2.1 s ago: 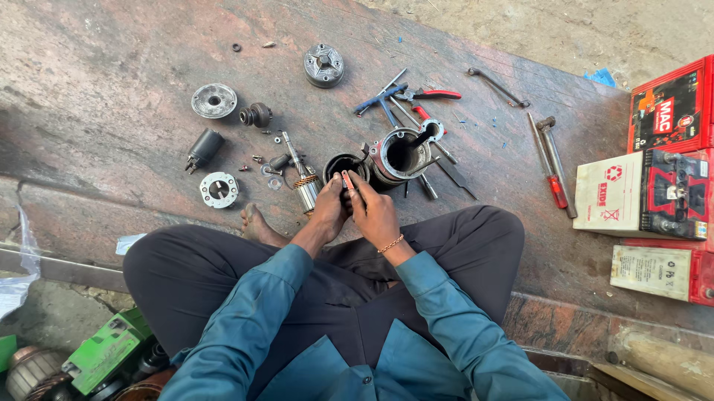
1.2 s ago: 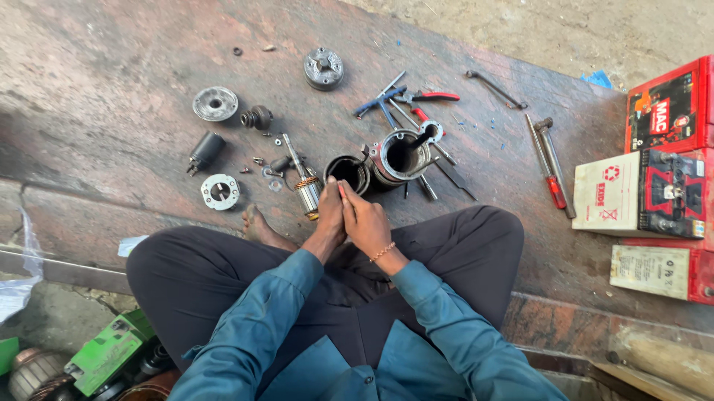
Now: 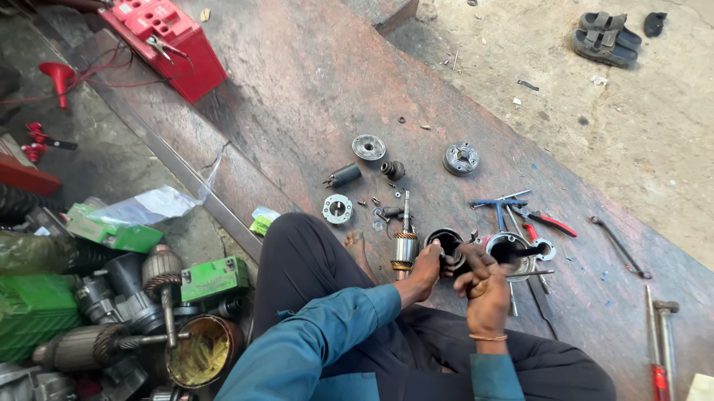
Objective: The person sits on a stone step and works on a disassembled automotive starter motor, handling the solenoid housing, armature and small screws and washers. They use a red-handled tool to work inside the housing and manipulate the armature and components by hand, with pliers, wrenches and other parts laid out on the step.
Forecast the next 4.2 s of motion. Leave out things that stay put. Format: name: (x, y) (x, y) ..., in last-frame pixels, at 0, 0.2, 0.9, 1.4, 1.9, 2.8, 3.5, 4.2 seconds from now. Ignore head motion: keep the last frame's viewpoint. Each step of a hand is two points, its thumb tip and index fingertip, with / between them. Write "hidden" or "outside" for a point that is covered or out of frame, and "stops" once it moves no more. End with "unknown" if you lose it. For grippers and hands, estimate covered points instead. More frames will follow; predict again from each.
red-handled tool: (477, 265) (479, 257) (462, 267) (451, 261) stops
right hand: (505, 265)/(475, 249) (488, 265)/(475, 256) (458, 270)/(468, 253) (449, 270)/(456, 251) (447, 265)/(451, 246) stops

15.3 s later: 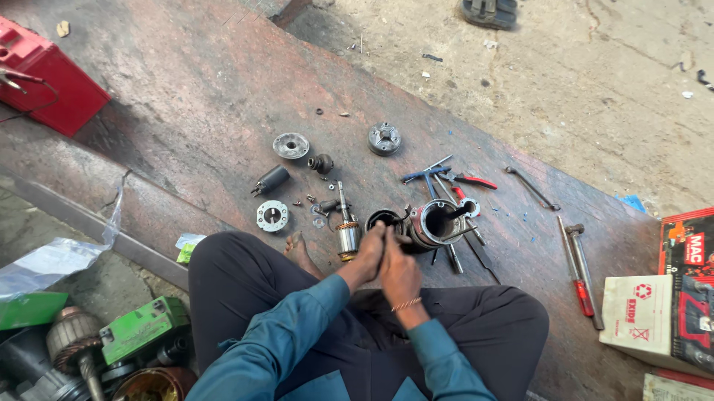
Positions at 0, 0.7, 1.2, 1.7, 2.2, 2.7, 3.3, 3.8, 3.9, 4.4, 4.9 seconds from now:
red-handled tool: (387, 235) (384, 237) (387, 236) (413, 228) (396, 233) (394, 230) stops
small dark metal motor part: (402, 239) (398, 238) (401, 239) (382, 238) (372, 242) (376, 249) (370, 247) stops
left hand: (381, 223)/(398, 233) (380, 226)/(403, 241) (378, 222)/(397, 234) (368, 224)/(388, 238) (355, 221)/(371, 244) (376, 238)/(377, 244) (371, 248)/(370, 242) (371, 250)/(367, 246) (371, 254)/(367, 247) stops
right hand: (387, 248)/(391, 225) (387, 247)/(389, 224) (388, 246)/(391, 225) (414, 237)/(419, 217) (399, 241)/(401, 222) (392, 241)/(399, 221) (387, 239)/(393, 220) stops

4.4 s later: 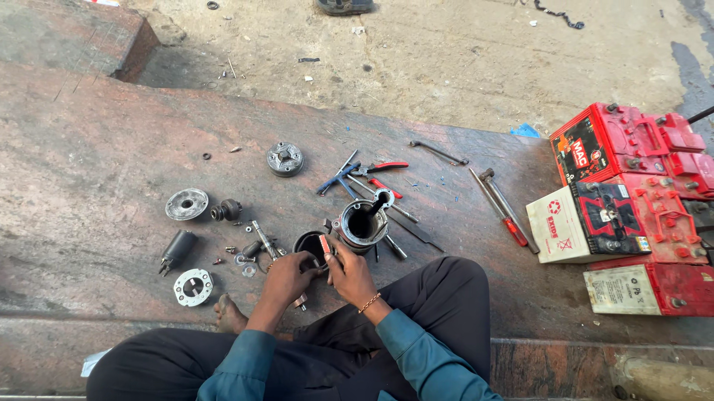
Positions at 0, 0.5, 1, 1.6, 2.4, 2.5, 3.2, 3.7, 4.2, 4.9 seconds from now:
red-handled tool: (325, 245) (328, 244) (326, 247) (326, 246) (326, 245) (325, 246) (325, 246) (321, 249) (324, 248) (339, 237)
small dark metal motor part: (316, 270) (316, 271) (316, 268) (313, 261) (312, 262) (313, 261) (312, 263) (312, 259) (316, 266) (339, 254)
left hand: (320, 273)/(312, 262) (323, 275)/(312, 266) (324, 270)/(316, 271) (316, 255)/(303, 252) (323, 258)/(321, 255) (324, 258)/(322, 256) (319, 261)/(311, 255) (318, 259)/(320, 253) (321, 262)/(319, 247) (337, 247)/(338, 238)
right hand: (326, 256)/(325, 235) (327, 256)/(327, 235) (326, 257)/(327, 236) (326, 256)/(327, 235) (327, 256)/(328, 235) (326, 256)/(328, 235) (326, 256)/(326, 237) (322, 259)/(322, 240) (324, 258)/(326, 238) (340, 246)/(340, 224)

